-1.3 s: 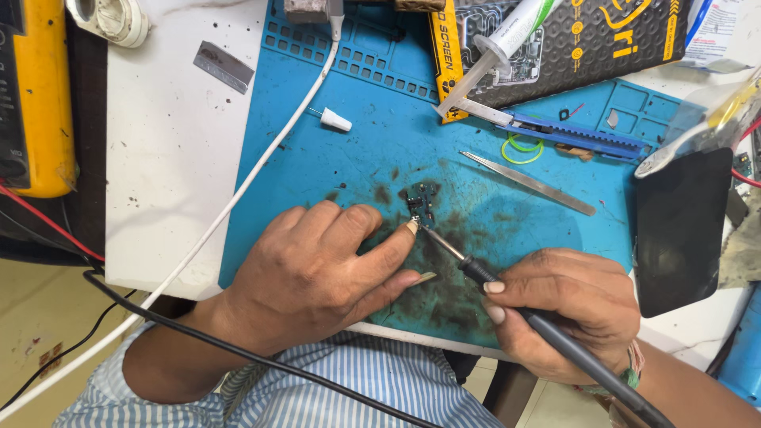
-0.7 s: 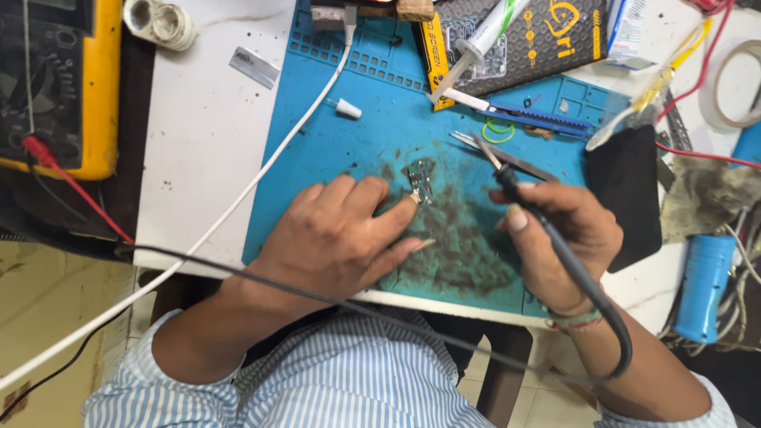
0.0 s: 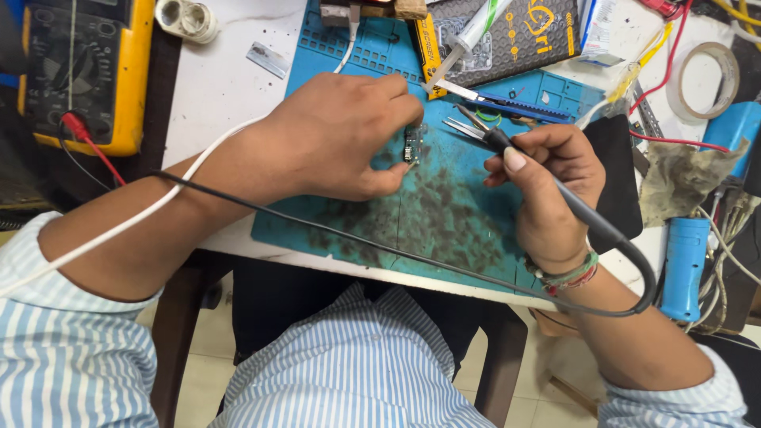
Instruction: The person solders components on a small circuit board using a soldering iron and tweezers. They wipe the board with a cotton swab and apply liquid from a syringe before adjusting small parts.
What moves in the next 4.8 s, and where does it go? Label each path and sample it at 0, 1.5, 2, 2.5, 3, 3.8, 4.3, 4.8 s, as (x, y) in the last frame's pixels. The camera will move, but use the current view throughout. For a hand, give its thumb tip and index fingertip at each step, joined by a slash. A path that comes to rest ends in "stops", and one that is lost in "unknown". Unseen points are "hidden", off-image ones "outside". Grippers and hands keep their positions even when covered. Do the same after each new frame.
soldering iron with dark grey handle: (549, 183) (506, 206) stops
left hand: (400, 172)/(396, 124) (386, 170)/(378, 161) stops
right hand: (516, 156)/(522, 144) (472, 197)/(481, 185) stops

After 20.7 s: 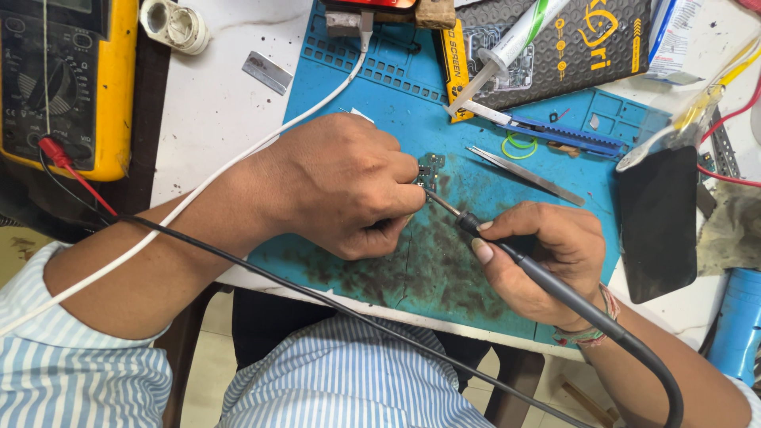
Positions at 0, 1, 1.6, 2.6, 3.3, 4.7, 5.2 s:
soldering iron with dark grey handle: (523, 262) (551, 253) (561, 269) (543, 289) (529, 286) stops
small circuit board: (428, 171) (427, 185) (418, 224) (407, 213) stops
left hand: (393, 218)/(375, 208) (398, 214)/(428, 161) (396, 260)/(405, 199) (396, 237)/(412, 219) (403, 251)/(413, 218) stops
right hand: (484, 241)/(491, 234) (514, 222)/(525, 210) (522, 233)/(534, 220) (502, 254)/(515, 247) (488, 260)/(502, 256) stops

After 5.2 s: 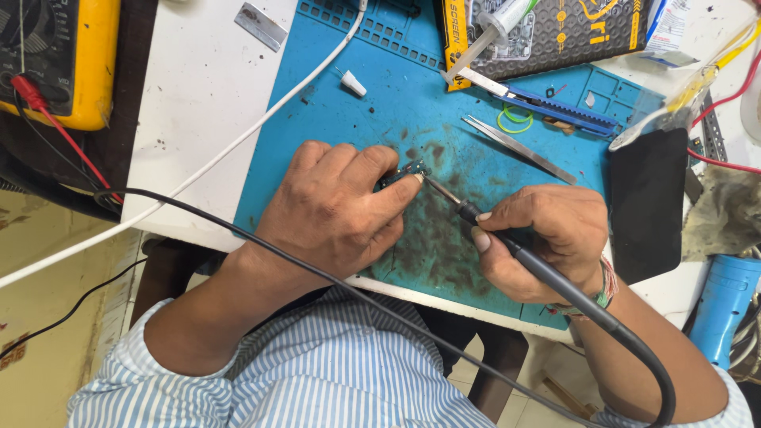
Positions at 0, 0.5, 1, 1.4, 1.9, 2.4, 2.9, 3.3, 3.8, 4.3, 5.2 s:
soldering iron with dark grey handle: (522, 256) (521, 255) (519, 252) (518, 252) (522, 256) (539, 245) (571, 235) (556, 237) (519, 273) (512, 270) (513, 274)
small circuit board: (402, 175) (401, 175) (401, 175) (401, 175) (401, 176) (414, 179) (416, 205) (414, 196) (424, 192) stops
left hand: (400, 214)/(412, 179) (399, 214)/(411, 179) (398, 215)/(412, 179) (398, 216)/(413, 179) (399, 216)/(412, 179) (401, 207)/(412, 158) (386, 230)/(416, 173) (408, 216)/(395, 186) (405, 229)/(396, 200) stops
right hand: (484, 229)/(495, 224) (484, 232)/(495, 224) (483, 227)/(493, 222) (483, 228)/(492, 222) (485, 232)/(495, 226) (503, 215)/(518, 206) (537, 195)/(553, 189) (523, 202)/(540, 193) (482, 249)/(493, 241) (478, 246)/(484, 237) (477, 250)/(483, 243)

